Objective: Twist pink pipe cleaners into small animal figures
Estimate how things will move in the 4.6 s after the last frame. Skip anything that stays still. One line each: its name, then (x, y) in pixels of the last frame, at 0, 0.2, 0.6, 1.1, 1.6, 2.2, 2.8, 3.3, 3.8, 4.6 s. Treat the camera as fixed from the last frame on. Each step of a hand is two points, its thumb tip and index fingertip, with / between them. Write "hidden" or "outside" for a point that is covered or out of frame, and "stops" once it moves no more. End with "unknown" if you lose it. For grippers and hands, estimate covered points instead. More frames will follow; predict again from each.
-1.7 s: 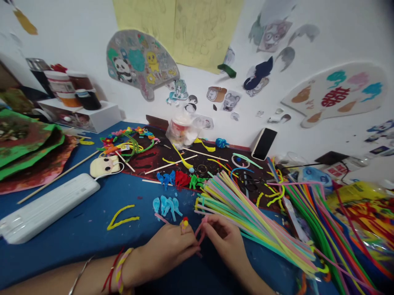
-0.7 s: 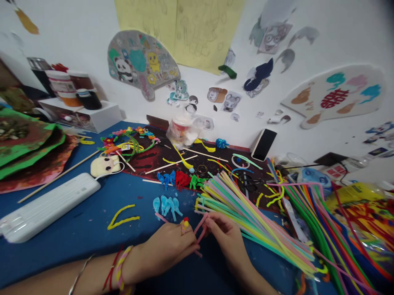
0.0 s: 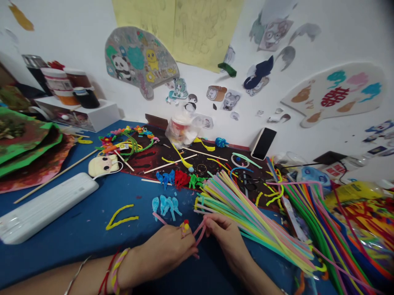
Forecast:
pink pipe cleaner: (201, 229) (201, 229) (201, 229) (201, 227) (197, 227) (191, 237) (189, 246) (202, 221) stops
left hand: (194, 250)/(192, 247) (195, 248)/(192, 247) (194, 249)/(191, 247) (194, 239)/(192, 241) (202, 232)/(200, 228) (198, 228)/(197, 235) (197, 234)/(198, 241) (191, 234)/(190, 233) (191, 231)/(195, 220) (189, 227)/(188, 225)
right hand: (206, 220)/(203, 220) (207, 219)/(205, 221) (206, 218)/(205, 222) (205, 220)/(204, 222) (199, 230)/(199, 231) (199, 229)/(197, 229) (196, 228)/(197, 233) (214, 212)/(214, 218) (210, 214)/(210, 221) (215, 211)/(212, 216)

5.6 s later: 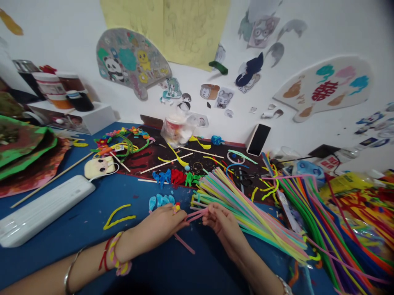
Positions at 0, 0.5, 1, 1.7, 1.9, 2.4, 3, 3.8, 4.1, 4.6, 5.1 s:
pink pipe cleaner: (197, 215) (196, 215) (196, 214) (196, 214) (196, 214) (197, 214) (195, 218) (195, 230) (194, 227) (196, 227) (190, 228)
left hand: (187, 221)/(182, 222) (186, 222)/(180, 223) (185, 220)/(180, 222) (185, 221)/(182, 221) (184, 222)/(181, 222) (183, 224)/(179, 227) (184, 225)/(179, 229) (195, 239)/(192, 252) (194, 236)/(195, 243) (193, 237)/(191, 246) (190, 231)/(189, 242)
right hand: (209, 206)/(208, 212) (209, 206)/(208, 211) (211, 206)/(210, 210) (212, 206)/(210, 210) (212, 206)/(210, 210) (211, 206)/(210, 211) (205, 210)/(196, 209) (199, 222)/(194, 225) (198, 222)/(196, 216) (202, 213)/(198, 212) (201, 221)/(198, 217)

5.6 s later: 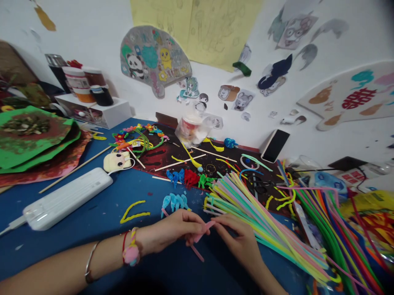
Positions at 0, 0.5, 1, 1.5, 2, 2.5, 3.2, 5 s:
pink pipe cleaner: (205, 229) (203, 226) (204, 223) (203, 223) (206, 226) (206, 227) (203, 233) (201, 219)
left hand: (207, 231)/(209, 238) (207, 225)/(208, 233) (208, 219)/(208, 226) (207, 218)/(207, 226) (209, 223)/(209, 231) (209, 225)/(205, 229) (198, 234)/(194, 238) (207, 228)/(201, 226)
right hand: (215, 225)/(211, 223) (211, 228)/(207, 232) (203, 232)/(197, 233) (204, 229)/(201, 244) (203, 233)/(200, 243) (207, 234)/(203, 246) (211, 238)/(210, 250) unknown

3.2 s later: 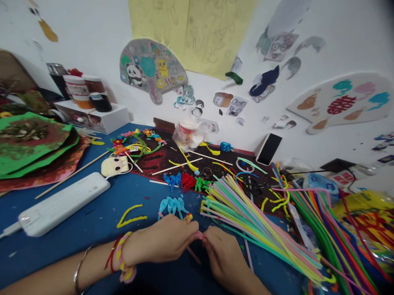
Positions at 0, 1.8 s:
pink pipe cleaner: (199, 235) (196, 221)
left hand: (194, 235)/(190, 240) (202, 229)/(197, 227)

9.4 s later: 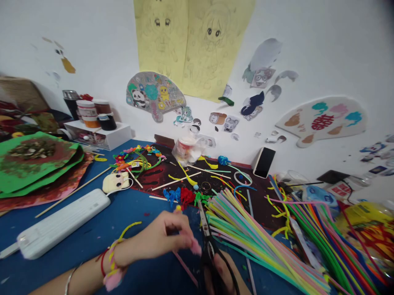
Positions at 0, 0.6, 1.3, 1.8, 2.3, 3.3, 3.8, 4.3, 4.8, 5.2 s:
pink pipe cleaner: (193, 244) (200, 259) (201, 263) (201, 226) (196, 233) (197, 236) (196, 237) (197, 229) (195, 230) (194, 236)
black-handled scissors: (208, 240) (221, 237) (239, 242) (278, 209) (256, 202) stops
left hand: (195, 241)/(193, 250) (199, 250)/(199, 262) (201, 254)/(202, 265) (200, 225)/(201, 232) (197, 232)/(196, 238) (197, 231)/(195, 237) (191, 239)/(199, 235) (190, 226)/(192, 226) (190, 220)/(190, 224) (195, 229)/(195, 231)
right hand: (217, 255)/(200, 253) (246, 264)/(209, 259) outside/(209, 268) (267, 210)/(283, 220) (197, 239)/(190, 234) (199, 233)/(204, 239) (199, 232)/(201, 242) (204, 230)/(207, 229) (204, 233)/(207, 234) (200, 234)/(206, 239)

